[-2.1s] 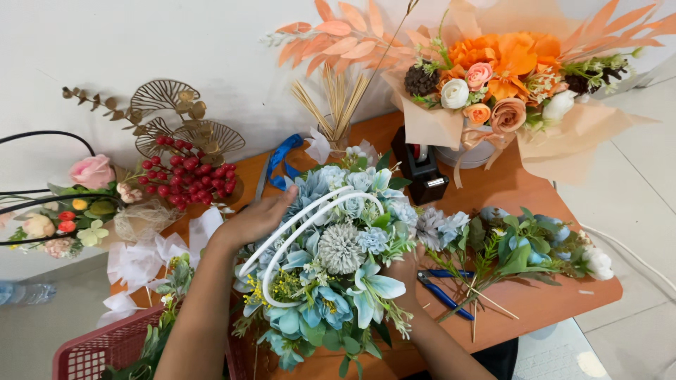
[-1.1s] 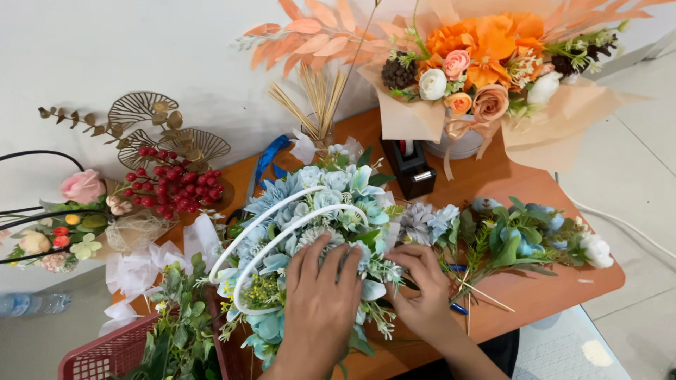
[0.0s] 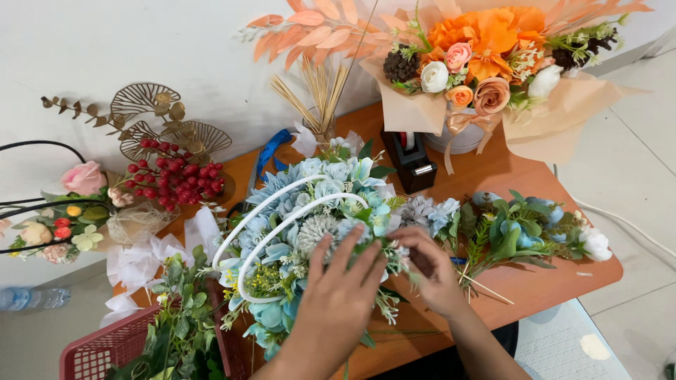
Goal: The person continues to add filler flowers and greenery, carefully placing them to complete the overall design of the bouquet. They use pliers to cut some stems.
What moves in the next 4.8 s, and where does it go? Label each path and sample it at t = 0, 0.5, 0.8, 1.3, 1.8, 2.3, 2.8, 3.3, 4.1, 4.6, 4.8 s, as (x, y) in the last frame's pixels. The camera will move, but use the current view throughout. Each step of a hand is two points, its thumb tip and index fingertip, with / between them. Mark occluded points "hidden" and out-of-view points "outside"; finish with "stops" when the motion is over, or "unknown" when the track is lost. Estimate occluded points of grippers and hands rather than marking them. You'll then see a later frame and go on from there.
left hand: (363, 285)/(386, 259) (405, 313)/(400, 265) (334, 288)/(363, 240) (359, 268)/(374, 240) (336, 258)/(352, 228) (328, 260)/(356, 228) (376, 268)/(388, 254) (349, 269)/(369, 242) (234, 204)/(246, 186) (315, 315)/(331, 284) (348, 290)/(338, 278)
right hand: (397, 260)/(388, 248) (388, 276)/(390, 245) (427, 270)/(421, 215) (385, 276)/(383, 263) (401, 276)/(394, 250) (405, 268)/(407, 220) (388, 263)/(382, 261) (394, 276)/(396, 254) (365, 295)/(388, 251) (372, 281)/(365, 270) (374, 278)/(365, 271)

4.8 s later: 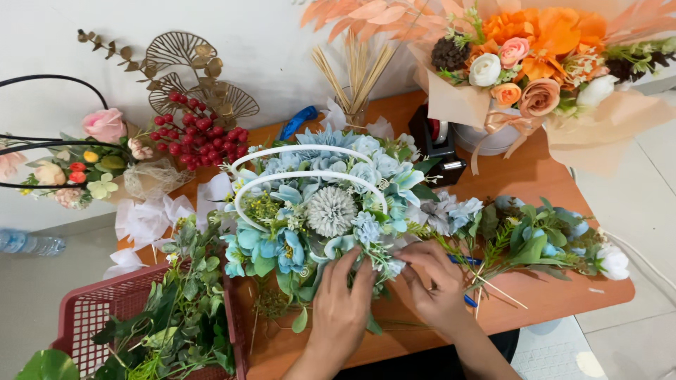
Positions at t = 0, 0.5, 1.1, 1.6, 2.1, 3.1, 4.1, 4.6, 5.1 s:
blue flower basket with white handles: (325, 213) (325, 213) (325, 213) (325, 213) (325, 213) (325, 213) (280, 210) (293, 236) (312, 229)
left hand: (373, 272)/(367, 258) (369, 286)/(367, 256) (378, 284)/(382, 281) (254, 337)/(230, 291) (311, 298)/(312, 279) (298, 195)/(250, 137) (240, 79)/(254, 46) (269, 123)/(297, 122) (313, 170)/(327, 150)
right hand: (402, 264)/(394, 255) (416, 269)/(407, 243) (394, 270)/(388, 256) (412, 270)/(402, 238) (378, 277)/(367, 277) (450, 271)/(443, 254) (462, 280)/(453, 270) (435, 287)/(428, 277) (411, 272)/(398, 255)

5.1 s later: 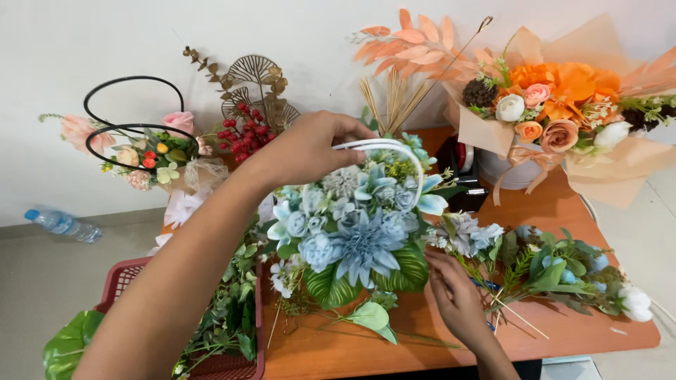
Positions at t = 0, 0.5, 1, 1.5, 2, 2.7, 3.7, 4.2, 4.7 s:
left hand: (366, 158)/(378, 145) (290, 169)/(279, 134) (273, 196)/(277, 176) (263, 199)/(254, 174) (362, 198)/(348, 170) (393, 200)/(392, 187) (394, 202)/(397, 210) (393, 204)/(397, 201) (396, 212)/(394, 219)
right hand: (433, 275)/(422, 258) (492, 228)/(479, 206) (427, 163)/(411, 149) (447, 175)/(450, 151) (372, 199)/(370, 168) (434, 188)/(430, 177) (404, 190)/(417, 188) (399, 196)/(407, 190) (398, 198)/(412, 184)

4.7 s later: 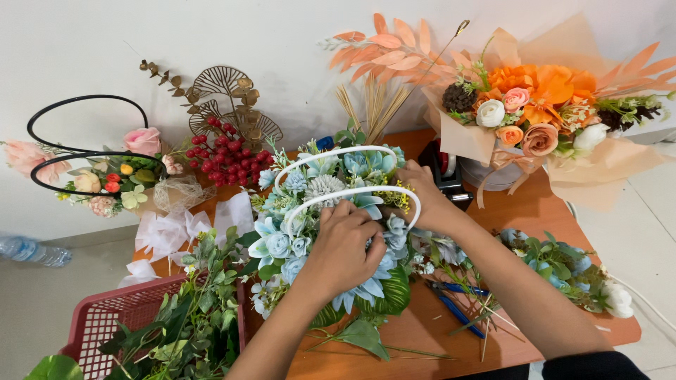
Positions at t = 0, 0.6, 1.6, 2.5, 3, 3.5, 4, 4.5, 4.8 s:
left hand: (380, 234)/(379, 239) (379, 238)/(376, 244) (376, 242)/(369, 250) (375, 243)/(368, 247) (375, 244)/(367, 244) (375, 243)/(366, 245) (375, 242)/(368, 243) (368, 212)/(377, 195) (381, 195)/(385, 185)
right hand: (382, 211)/(396, 196) (385, 215)/(400, 207) (371, 199)/(403, 201) (380, 197)/(388, 206) (393, 194)/(400, 203) (395, 192)/(400, 198) (389, 201)/(397, 205) (401, 214)/(400, 207) (401, 203)/(400, 195)

